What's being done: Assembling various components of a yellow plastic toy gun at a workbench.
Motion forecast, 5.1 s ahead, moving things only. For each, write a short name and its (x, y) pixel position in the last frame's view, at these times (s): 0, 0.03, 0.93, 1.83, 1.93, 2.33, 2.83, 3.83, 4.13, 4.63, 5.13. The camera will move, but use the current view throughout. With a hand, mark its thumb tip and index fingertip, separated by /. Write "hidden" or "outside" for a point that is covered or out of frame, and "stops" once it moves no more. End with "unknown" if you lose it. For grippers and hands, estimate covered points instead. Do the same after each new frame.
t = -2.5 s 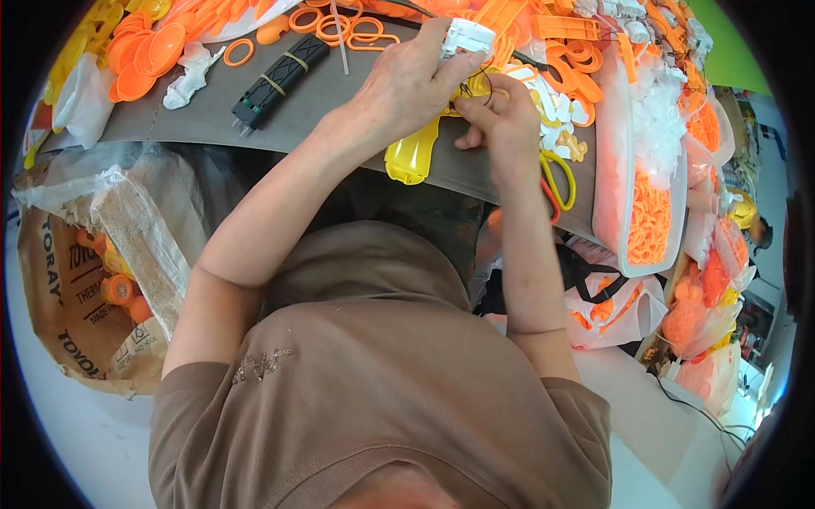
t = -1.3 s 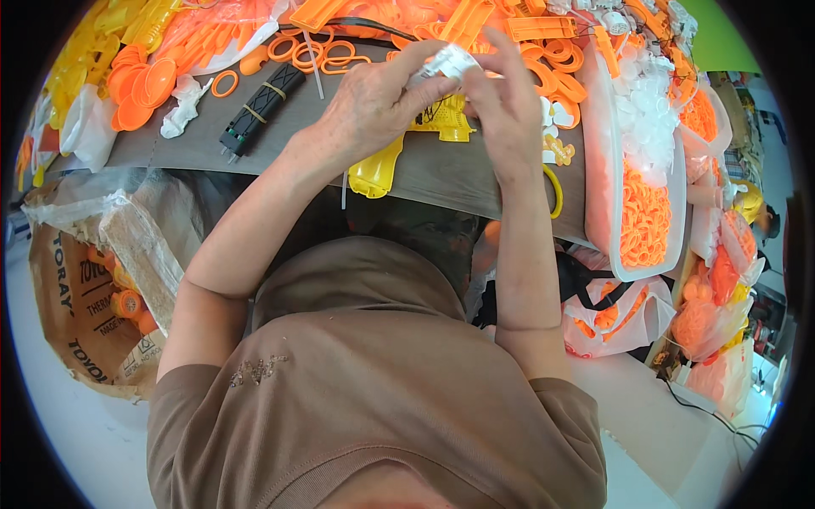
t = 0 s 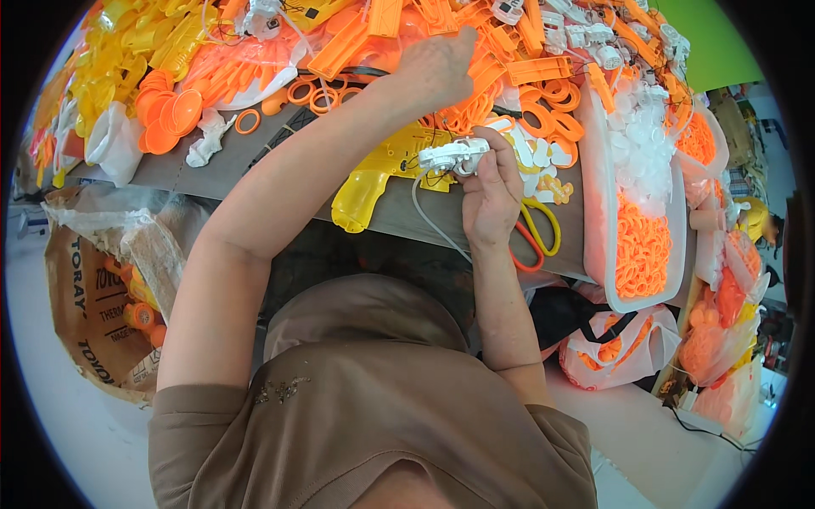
white motor and pump assembly with tube: (455, 157) (454, 157) (454, 153) (451, 153) (443, 152) (429, 150) (423, 154) stops
orange battery compartment: hidden hidden (366, 105) (353, 124) (342, 151) (339, 168) (349, 169) (349, 189) (357, 186) stops
left hand: (458, 71)/(460, 37) (459, 73)/(464, 39) (345, 138)/(358, 92) (332, 129)/(363, 104) (319, 151)/(352, 124) (348, 189)/(355, 148) (361, 175)/(366, 150) (372, 165)/(360, 141) (367, 160)/(368, 138) stops
right hand: (490, 152)/(478, 130) (491, 153)/(479, 131) (490, 150)/(475, 129) (488, 153)/(473, 134) (480, 153)/(469, 138) (445, 153)/(456, 147) (444, 156)/(454, 152) (446, 157)/(446, 150) stops

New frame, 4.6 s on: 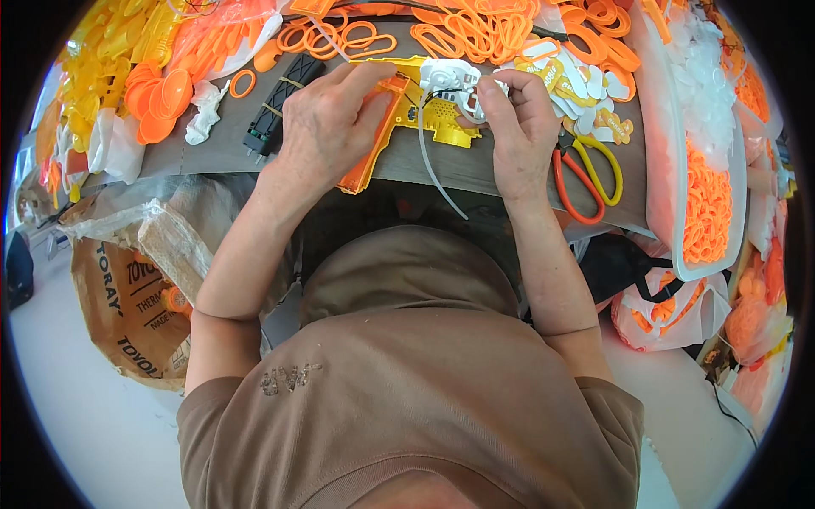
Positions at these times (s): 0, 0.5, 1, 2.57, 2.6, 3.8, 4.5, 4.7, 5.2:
white motor and pump assembly with tube: (455, 84) (449, 87) (442, 76) (404, 84) (401, 83) (355, 64) (366, 64) (361, 64) (441, 84)
yellow toy gun shell half: (406, 109) (406, 109) (406, 109) (406, 109) (406, 109) (353, 121) (341, 137) (343, 132) (436, 116)
orange battery compartment: (374, 135) (377, 136) (365, 124) (343, 169) (343, 169) (316, 165) (306, 174) (308, 176) (357, 175)
left hand: (386, 96)/(388, 73) (384, 97)/(388, 74) (407, 107)/(401, 75) (380, 111)/(393, 52) (379, 110)/(386, 49) (354, 101)/(359, 35) (354, 107)/(350, 41) (336, 112)/(335, 54) (418, 93)/(431, 64)
right hand: (485, 86)/(484, 78) (481, 90)/(480, 81) (478, 57)/(466, 60) (449, 132)/(460, 54) (453, 143)/(468, 55) (375, 119)/(388, 7) (349, 130)/(394, 24) (342, 128)/(393, 26) (445, 134)/(456, 52)

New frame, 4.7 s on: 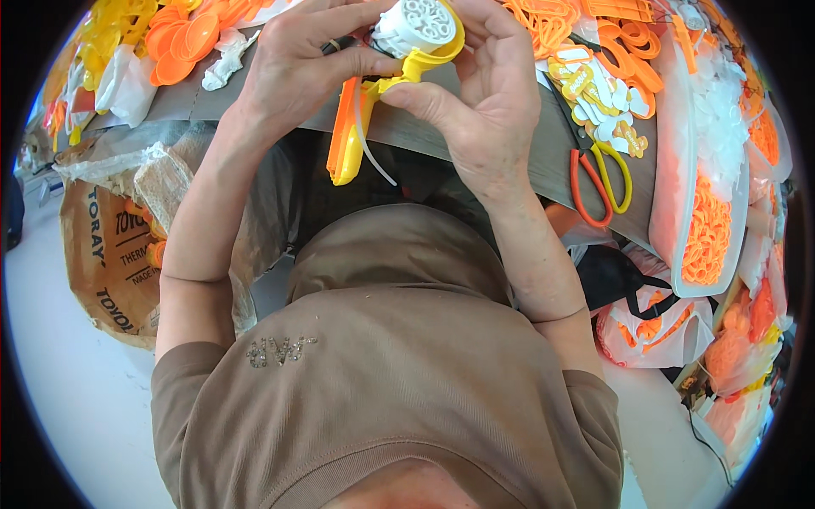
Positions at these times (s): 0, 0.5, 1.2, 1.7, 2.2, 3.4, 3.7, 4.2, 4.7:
white motor and pump assembly with tube: (413, 28) (481, 67) (474, 38) stops
yellow toy gun shell half: (388, 85) (469, 96) (425, 54) stops
orange battery compartment: (344, 121) (383, 139) (405, 71) stops
scissors with red and yellow handles: (586, 141) (586, 141) (586, 141) (586, 141) (575, 155) (468, 216) (469, 216) (510, 216) (575, 157)
short clear tube offcut: hidden hidden hidden hidden hidden (445, 184) (446, 182) (447, 204) hidden
left hand: (375, 71)/(386, 16) (456, 71)/(475, 46) (412, 89)/(424, 41) (407, 69)/(419, 26) (421, 208)/(425, 195) (445, 184)/(462, 178) (446, 183)/(463, 177) (439, 213)/(446, 203) (113, 72)/(114, 72)
right hand: (390, 80)/outside (473, 116)/(498, 41) (415, 206)/(405, 179) (474, 267)/(463, 236) (599, 202)/(602, 171) (458, 255)/(463, 208) (456, 252)/(463, 205) (493, 258)/(507, 207) (591, 182)/(593, 146)

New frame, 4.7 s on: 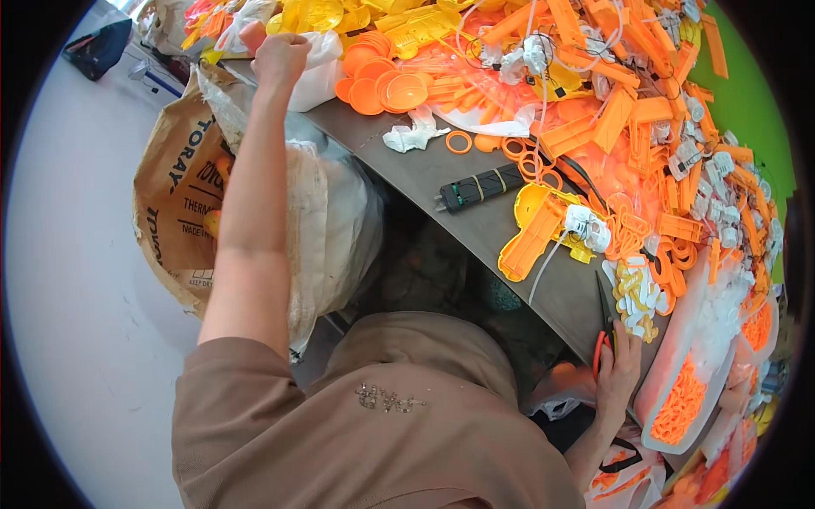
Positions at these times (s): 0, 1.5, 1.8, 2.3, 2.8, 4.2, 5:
scissors with red and yellow handles: (606, 328) (638, 328) stops
clear round plastic cap: hidden hidden hidden hidden (596, 285) (572, 292) (559, 310)
left hand: (303, 43)/(301, 43) (565, 312)/(578, 308) (567, 300)/(574, 294) (572, 295)/(578, 291) (574, 287)/(578, 283) (559, 279)/(563, 282) (550, 310)/(578, 298)
right hand: (608, 348)/(620, 324) (575, 325)/(586, 321) (696, 328)/(703, 317) (703, 347)/(704, 343) (608, 299)/(606, 266) (557, 301)/(593, 283) (568, 310)/(569, 307)

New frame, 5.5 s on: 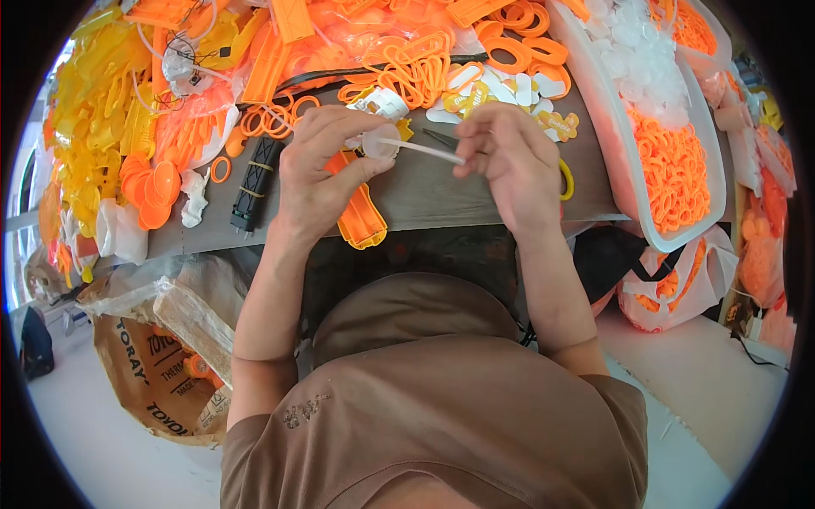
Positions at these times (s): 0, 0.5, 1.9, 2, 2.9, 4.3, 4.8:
white motor and pump assembly with tube: (379, 106) (379, 106) (361, 128) (359, 128) (351, 126) (351, 134) (352, 137)
yellow toy gun shell half: (357, 155) (357, 155) (337, 188) (336, 188) (317, 189) (343, 181) (335, 173)
orange battery compartment: (353, 201) (353, 201) (317, 225) (316, 226) (289, 220) (336, 239) (326, 207)
clear round plastic cap: (381, 143) (388, 145) (363, 158) (361, 157) (342, 148) hidden (377, 159)
left hand: (383, 164)/(380, 128) (380, 161)/(387, 132) (351, 164)/(358, 140) (349, 165)/(356, 139) (330, 155)/(337, 129) (348, 184)/(365, 162) (318, 203)/(294, 164)
right hand: (482, 126)/(461, 121) (409, 143)/(412, 138) (400, 173)/(379, 150) (398, 174)/(378, 150) (377, 193)/(356, 146) (366, 180)/(389, 132) (633, 122)/(634, 113)

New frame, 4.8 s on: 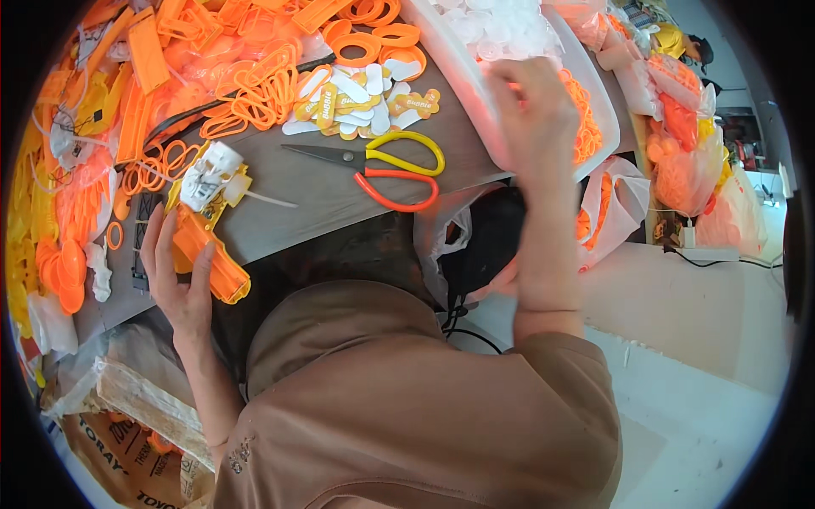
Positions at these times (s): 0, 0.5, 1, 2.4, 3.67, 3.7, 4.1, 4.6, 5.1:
orange ring trigger: hidden hidden (319, 173) (240, 217) stops
black battery pack with rubber bands: (144, 239) (144, 239) (144, 239) (144, 239) (105, 241) (106, 230) (130, 182) (139, 183) (135, 198)
left hand: (205, 244)/(174, 211) (228, 230)/(188, 195) (249, 260)/(217, 216) (233, 237)/(223, 206) (123, 234)/(116, 216) (118, 224)/(116, 202) (159, 189)/(146, 167) (172, 195)/(146, 173) (164, 212)/(126, 188)
right hand: (496, 81)/(498, 72) (539, 97)/(543, 95) (346, 161)/(329, 159) (267, 223)/(264, 213) (268, 290)/(233, 254) (266, 288)/(232, 255) (261, 287)/(231, 258) (256, 286)/(227, 254) (252, 286)/(232, 258)

